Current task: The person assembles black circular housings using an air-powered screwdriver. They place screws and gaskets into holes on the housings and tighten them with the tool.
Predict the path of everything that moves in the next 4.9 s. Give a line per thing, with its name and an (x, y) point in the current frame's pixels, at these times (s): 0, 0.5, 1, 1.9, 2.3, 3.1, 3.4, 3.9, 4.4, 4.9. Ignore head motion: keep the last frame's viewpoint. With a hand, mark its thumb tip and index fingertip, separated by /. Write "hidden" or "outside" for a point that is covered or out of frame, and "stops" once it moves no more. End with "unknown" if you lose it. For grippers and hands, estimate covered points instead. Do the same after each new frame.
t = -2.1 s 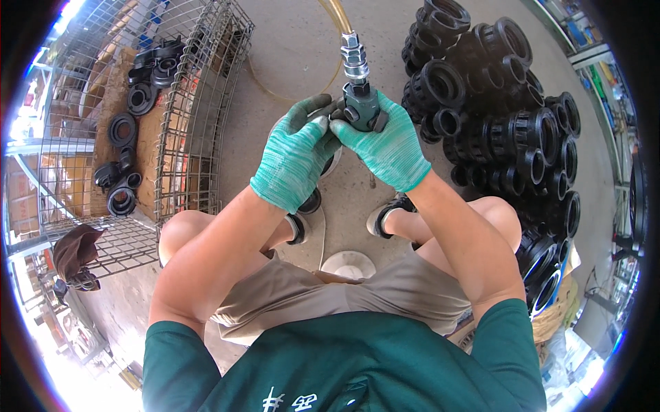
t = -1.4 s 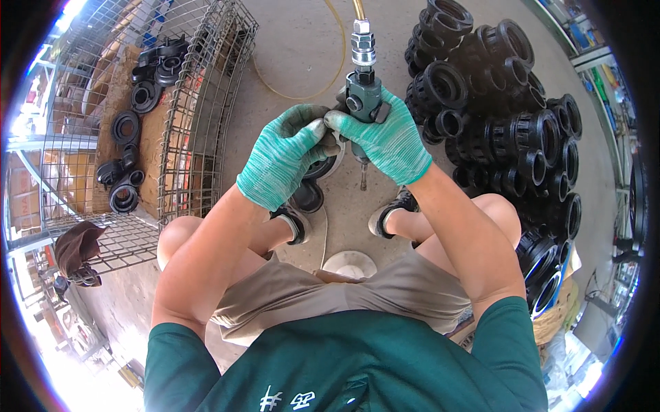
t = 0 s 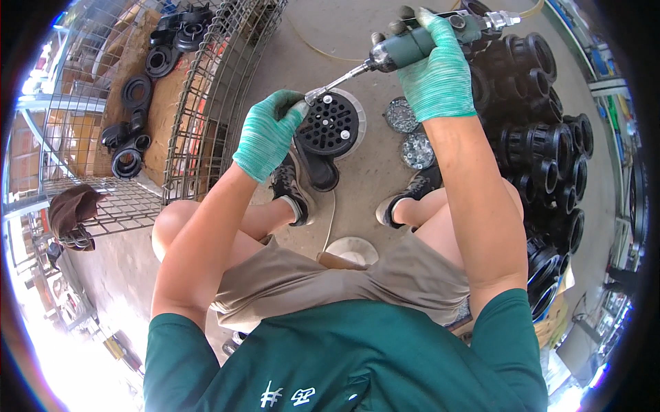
green air-powered screwdriver: (418, 46) (363, 62) (340, 58) (301, 86) (308, 85) (362, 75) (348, 93) (376, 61) (404, 56) (403, 47)
black housing with perforated cover: (328, 130) (328, 130) (328, 130) (322, 142) (324, 138) (328, 132) stops
silver screw with washer: (309, 99) (305, 130) (306, 132) hidden hidden (310, 132) (308, 130) (306, 130) (302, 132) (301, 137)
left hand: (307, 107)/(308, 102) (300, 132)/(301, 122) (303, 143)/(300, 125) (323, 152)/(314, 111) (321, 151)/(312, 107) (309, 135)/(307, 122) (307, 134)/(305, 119) (307, 132)/(301, 122) (301, 134)/(297, 124) (300, 140)/(298, 128)
right hand: (420, 14)/(415, 15) (342, 50)/(352, 37) (312, 63)/(319, 44) (273, 116)/(265, 90) (282, 111)/(275, 92) (338, 77)/(343, 57) (315, 115)/(315, 80) (333, 77)/(342, 48) (361, 74)/(367, 44) (357, 67)/(368, 41)

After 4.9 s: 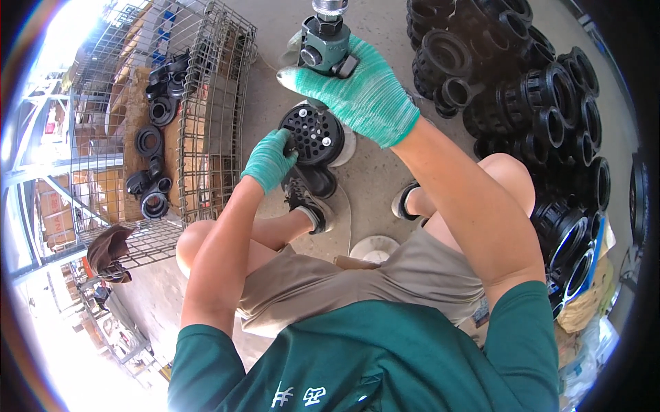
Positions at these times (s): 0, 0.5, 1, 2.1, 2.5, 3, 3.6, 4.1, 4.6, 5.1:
green air-powered screwdriver: (325, 46) (353, 48) (364, 43) (306, 58) (289, 69) (270, 82) (257, 103) (246, 131) (247, 131) (255, 75)
black housing with perforated cover: (313, 140) (313, 140) (313, 140) (313, 140) (313, 140) (309, 147) (309, 152) (316, 170) (310, 166) (311, 140)
silver screw with washer: (294, 152) (299, 125) (299, 116) (290, 141) (292, 146) hidden hidden hidden hidden (290, 148)
left hand: (293, 155)/(288, 145) (293, 129)/(296, 122) (296, 123)/(300, 111) (284, 145)/(286, 135) (290, 149)/(291, 142) (308, 161)/(290, 127) (318, 162)/(301, 125) (318, 153)/(304, 123) (312, 152)/(300, 121) (319, 158)/(296, 115)
right hand: (285, 84)/(293, 54) (330, 23)/(339, 17) (354, 7)/(368, 2) (275, 65)/(282, 54) (259, 85)/(269, 72) (246, 107)/(249, 86) (243, 131)/(235, 111) (241, 160)/(226, 134) (241, 159)/(230, 144) (238, 109)/(227, 96)

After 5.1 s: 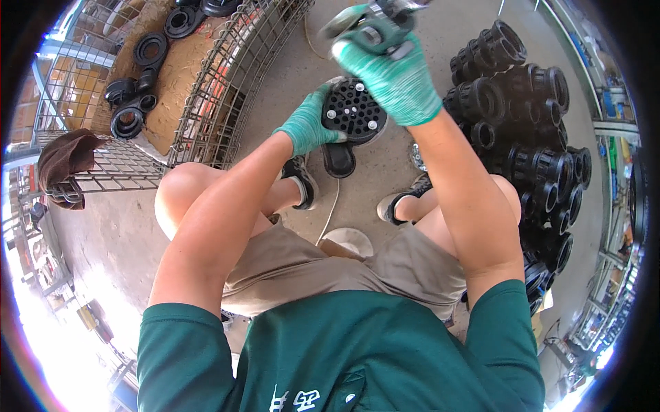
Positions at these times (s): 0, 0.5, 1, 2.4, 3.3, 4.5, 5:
green air-powered screwdriver: (382, 31) (397, 31) (381, 31) (422, 74) (408, 91) (358, 60) (345, 72)
black housing with perforated cover: (352, 115) (353, 117) (354, 116) (351, 115) (351, 117) (347, 121) (346, 130)
left hand: (349, 136)/(342, 85) (333, 122)/(332, 96) (335, 123)/(335, 99) (334, 119)/(332, 96) (335, 121)/(333, 97) (341, 131)/(336, 98) (342, 134)/(337, 97)
right hand: (338, 49)/(335, 29) (362, 38)/(365, 23) (352, 49)/(349, 31) (388, 82)/(386, 63) (375, 108)/(371, 94) (323, 76)/(323, 55) (311, 95)/(307, 73)

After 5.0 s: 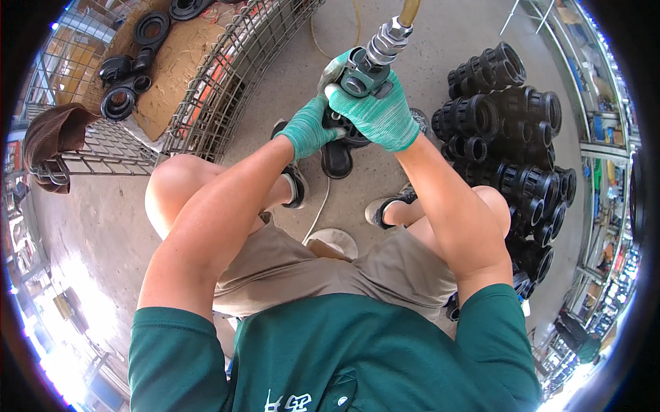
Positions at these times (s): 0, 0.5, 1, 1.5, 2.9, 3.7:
green air-powered screwdriver: (365, 76) (364, 76) (420, 42) (424, 43) (464, 40) (554, 123)
black housing with perforated cover: (346, 132) (346, 131) (356, 118) (356, 119) (353, 118) (347, 121)
left hand: (343, 136)/(341, 99) (343, 135)/(341, 100) (335, 117)/(334, 105) (335, 118)/(334, 104) (331, 117)/(331, 106) (348, 92)/(345, 84)
right hand: (328, 94)/(326, 71) (328, 94)/(325, 71) (374, 46)/(377, 30) (387, 45)/(393, 29) (408, 31)/(416, 20) (513, 80)/(516, 77)

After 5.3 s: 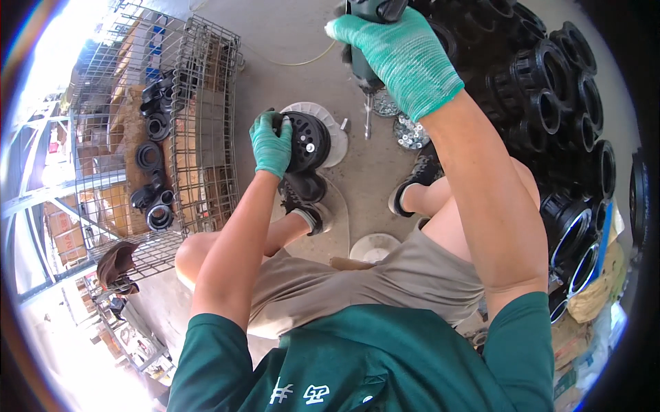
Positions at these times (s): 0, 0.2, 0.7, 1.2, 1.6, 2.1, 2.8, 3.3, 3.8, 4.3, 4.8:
green air-powered screwdriver: (365, 51) (369, 72) (365, 149) (352, 172) (364, 177) (357, 179) stops
black housing with perforated cover: (304, 147) (305, 146) (311, 145) (309, 146) (310, 142) (294, 146) (393, 71) (435, 37) (423, 32) (428, 35) (428, 35)
left hand: (287, 123)/(281, 115) (286, 118)/(279, 115) (293, 121)/(285, 115) (289, 124)/(281, 117) (324, 164)/(306, 106) (294, 157)/(260, 103) (336, 122)/(322, 62) (346, 153)/(353, 103) (344, 164)/(353, 121) (340, 136)/(337, 104) (165, 104)/(166, 99)
right hand: (337, 30)/(344, 32) (343, 76)/(353, 80) (360, 164)/(370, 150) (360, 184)/(361, 165) (356, 168)/(352, 159) (330, 141)/(338, 133) (378, 85)/(391, 67) (424, 41)/(440, 34) (413, 34)/(432, 18) (376, 144)/(371, 125) (359, 148)/(357, 123)

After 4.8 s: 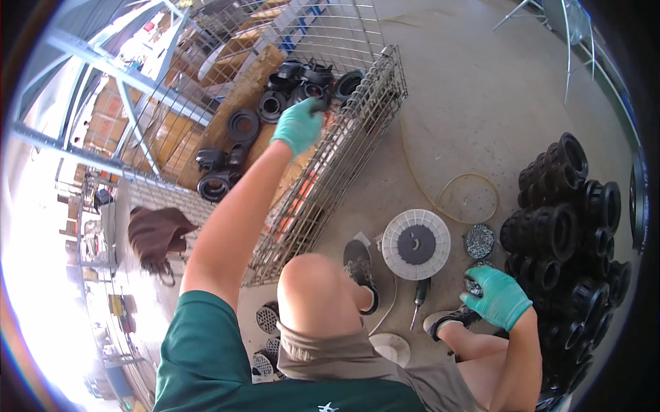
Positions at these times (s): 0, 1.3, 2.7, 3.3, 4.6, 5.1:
black circular housing: (349, 84) (333, 110) (437, 276) (412, 244) (400, 217) (393, 212)
left hand: (321, 112)/(321, 106) (334, 108)/(336, 113) (426, 297)/(427, 280) (400, 254)/(386, 235) (405, 225)/(423, 194) (394, 227)/(417, 201)
right hand: (466, 297)/(473, 274) (473, 289)/(479, 268) (459, 276)/(474, 260) (420, 240)/(435, 221) outside outside/(399, 409)

